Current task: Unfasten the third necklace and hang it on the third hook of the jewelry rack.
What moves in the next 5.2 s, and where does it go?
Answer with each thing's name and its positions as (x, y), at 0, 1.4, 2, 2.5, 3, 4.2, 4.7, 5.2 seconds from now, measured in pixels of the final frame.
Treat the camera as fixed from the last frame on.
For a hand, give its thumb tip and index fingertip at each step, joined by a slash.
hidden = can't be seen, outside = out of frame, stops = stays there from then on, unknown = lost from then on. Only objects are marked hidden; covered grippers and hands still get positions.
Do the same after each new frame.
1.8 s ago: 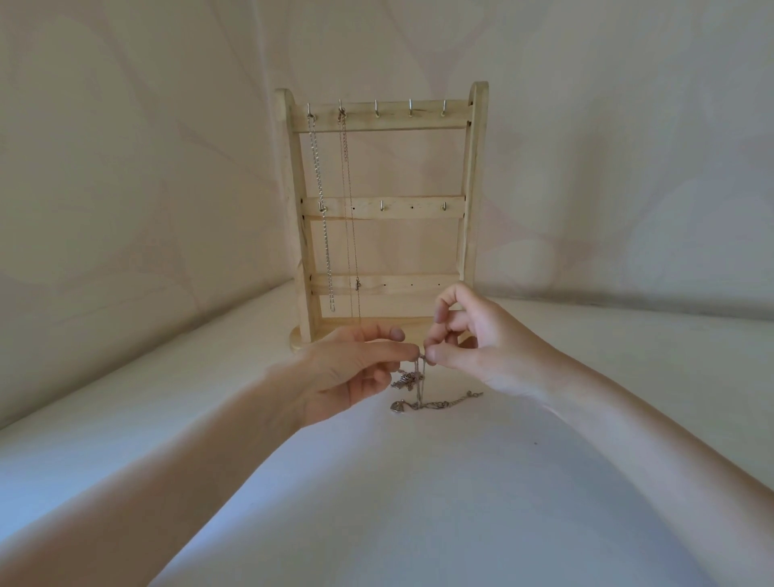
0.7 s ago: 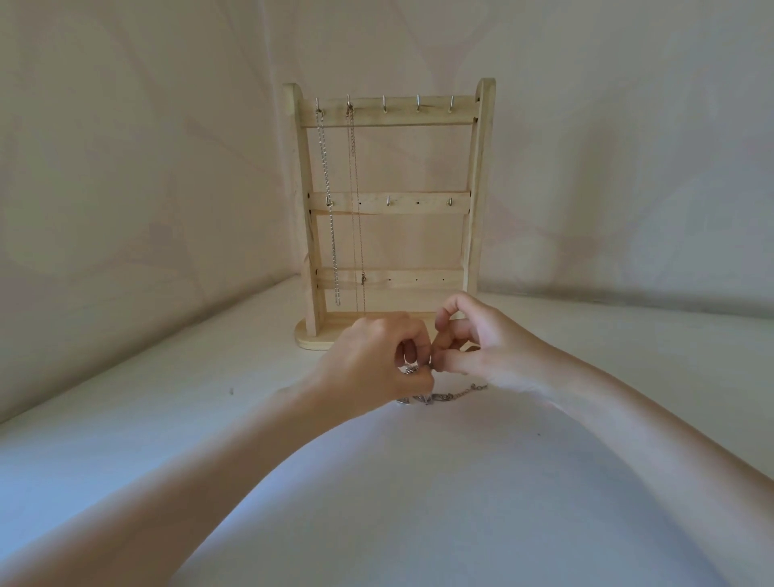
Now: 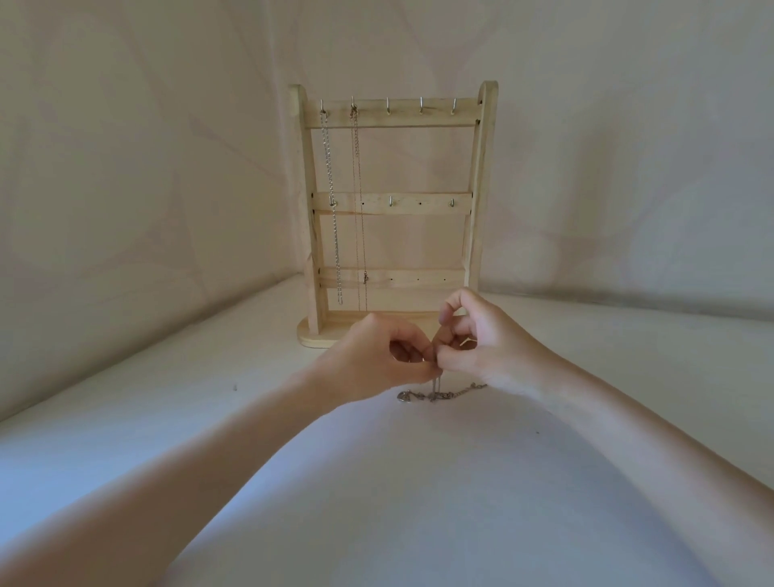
thin silver pendant necklace: (437, 385) (426, 378) (430, 385) (437, 381) (441, 372) (420, 379) (428, 384) (425, 388)
left hand: (442, 370)/(439, 370) (425, 339)/(431, 338) (430, 362)/(431, 359) (437, 354)/(432, 355) (426, 347)/(423, 350) (418, 326)/(424, 333) (428, 344)/(428, 351) (431, 350)/(430, 355)
right hand: (430, 353)/(441, 327) (423, 337)/(430, 347) (426, 359)/(428, 368) (428, 348)/(428, 360) (443, 335)/(453, 346) (410, 337)/(421, 321) (423, 349)/(422, 328) (412, 355)/(413, 324)

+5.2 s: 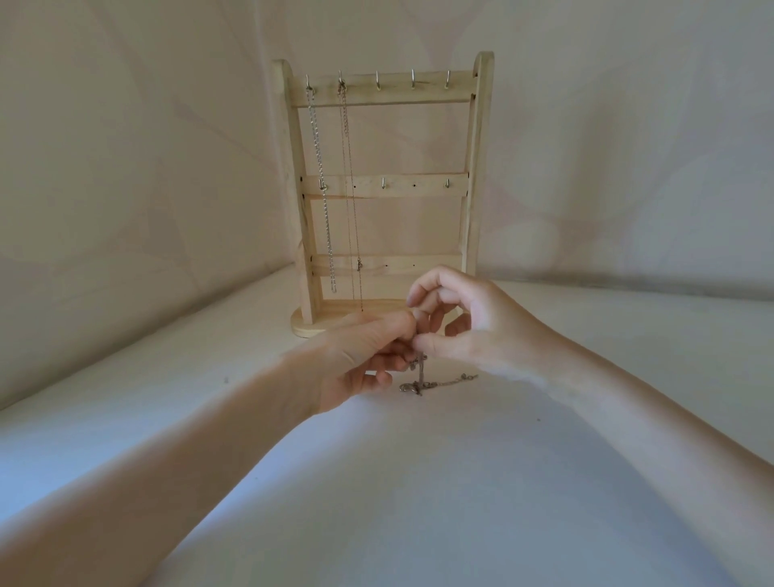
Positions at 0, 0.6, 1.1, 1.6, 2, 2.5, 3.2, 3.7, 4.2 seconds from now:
left hand: (426, 336)/(425, 342) (417, 335)/(415, 345) (420, 323)/(419, 338) (421, 330)/(411, 346) (428, 325)/(418, 350) (425, 337)/(426, 347) (435, 321)/(434, 325) (425, 330)/(423, 328) (428, 324)/(446, 328)
right hand: (407, 342)/(407, 309) (409, 340)/(398, 300) (409, 335)/(413, 298) (413, 344)/(412, 310) (407, 350)/(412, 318) (408, 347)/(412, 319) (428, 342)/(424, 309) (426, 337)/(425, 307) (432, 327)/(416, 302)

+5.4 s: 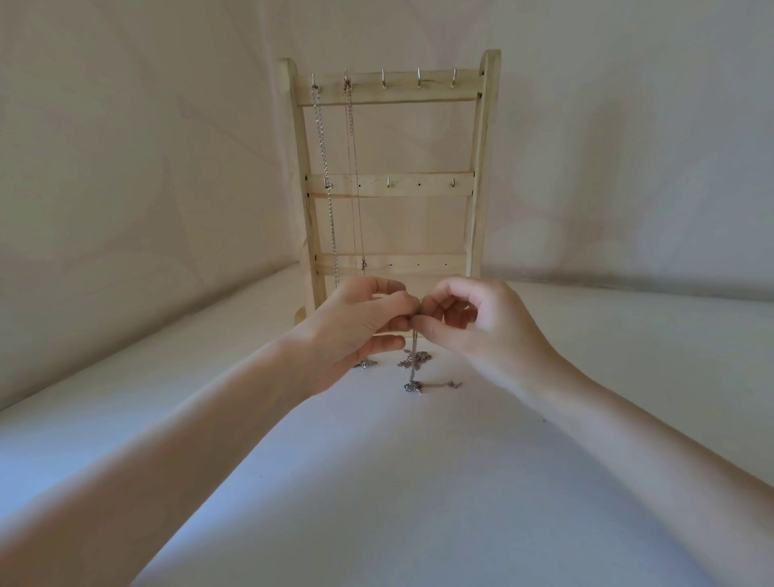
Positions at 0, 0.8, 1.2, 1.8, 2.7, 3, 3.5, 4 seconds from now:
thin silver pendant necklace: (414, 367) (430, 368) (433, 369) (425, 368) (432, 374) (431, 375) (422, 369) (427, 367)
left hand: (422, 301)/(414, 298) (419, 319)/(422, 315) (432, 329)/(435, 334) (427, 329)/(426, 335) (433, 347)/(421, 345) (430, 344)/(416, 323) (427, 326)/(410, 309) (428, 317)/(419, 307)
right hand: (408, 322)/(418, 325) (431, 332)/(438, 339) (428, 327)/(428, 337) (425, 325)/(428, 316) (430, 349)/(425, 314) (435, 352)/(430, 301) (442, 334)/(448, 291) (428, 335)/(433, 306)

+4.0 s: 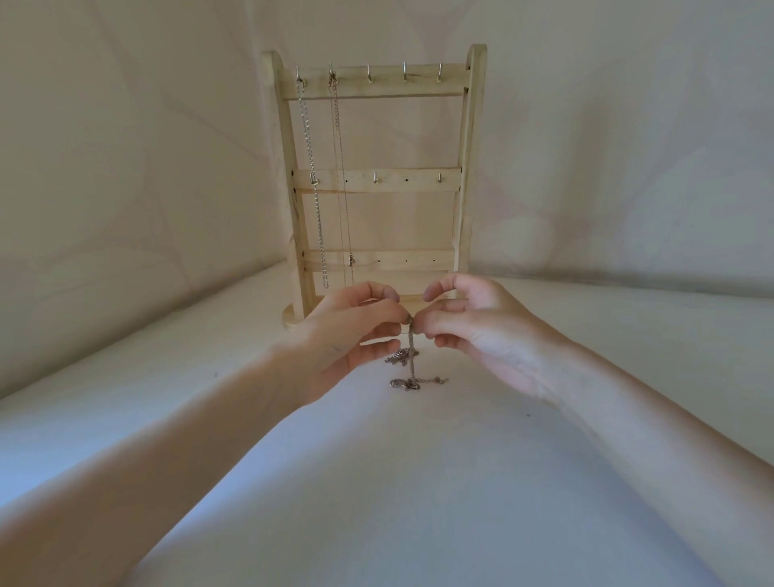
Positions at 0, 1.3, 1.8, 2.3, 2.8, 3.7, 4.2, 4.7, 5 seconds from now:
thin silver pendant necklace: (412, 363) (418, 365) (420, 366) (411, 334) (408, 330) (403, 368) (425, 347) (417, 336) (412, 338)
left hand: (414, 313)/(405, 302) (421, 334)/(415, 316) (411, 333)/(419, 328) (378, 295)/(381, 298) (379, 281)/(382, 283) (402, 294)/(401, 329) (424, 346)/(406, 332) (414, 335)/(423, 357) (408, 334)/(419, 349)
right hand: (414, 331)/(419, 301) (424, 332)/(419, 334) (426, 320)/(435, 333) (442, 275)/(454, 288) (434, 277)/(439, 289) (406, 364)/(409, 373) (414, 302)/(412, 315) (429, 292)/(422, 296) (435, 297)/(429, 300)

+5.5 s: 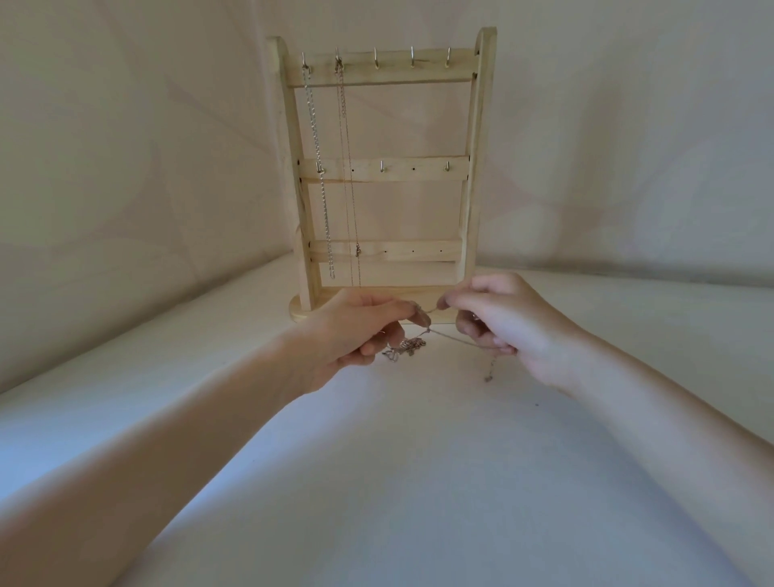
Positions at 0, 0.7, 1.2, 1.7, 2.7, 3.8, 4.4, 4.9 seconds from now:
thin silver pendant necklace: (428, 330) (403, 335) (411, 340) (418, 327) (422, 321) (407, 322) (414, 321) (426, 343)
left hand: (415, 303)/(428, 327) (400, 308)/(415, 332) (411, 309)/(425, 342) (411, 307)/(420, 320) (427, 334)/(425, 334) (395, 307)/(398, 313) (407, 305)/(403, 305) (426, 313)/(422, 311)
right hand: (447, 299)/(435, 305) (415, 319)/(406, 326) (411, 317)/(411, 313) (426, 325)/(447, 322) (436, 308)/(437, 314) (424, 324)/(427, 327) (436, 326)/(418, 331) (414, 338)/(421, 337)

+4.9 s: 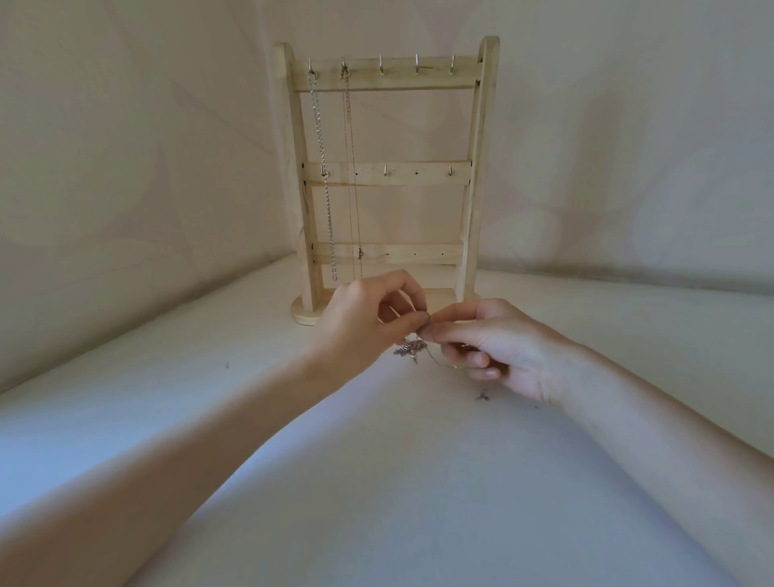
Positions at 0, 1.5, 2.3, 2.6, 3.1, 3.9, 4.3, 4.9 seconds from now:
thin silver pendant necklace: (428, 345) (424, 323) (415, 327) (418, 351) (423, 309) (435, 285) (402, 301) (399, 326)
left hand: (428, 316)/(424, 314) (385, 315)/(402, 331) (385, 284)/(406, 296) (415, 314)/(427, 326) (428, 308)/(440, 319) (412, 309)/(413, 314) (394, 289)/(397, 238) (392, 304)/(411, 225)
right hand: (417, 341)/(424, 339) (436, 303)/(451, 307) (440, 313)/(441, 322) (421, 364)/(425, 365) (413, 331)/(428, 318) (469, 264)/(476, 258) (446, 319)/(420, 321) (437, 343)/(435, 358)

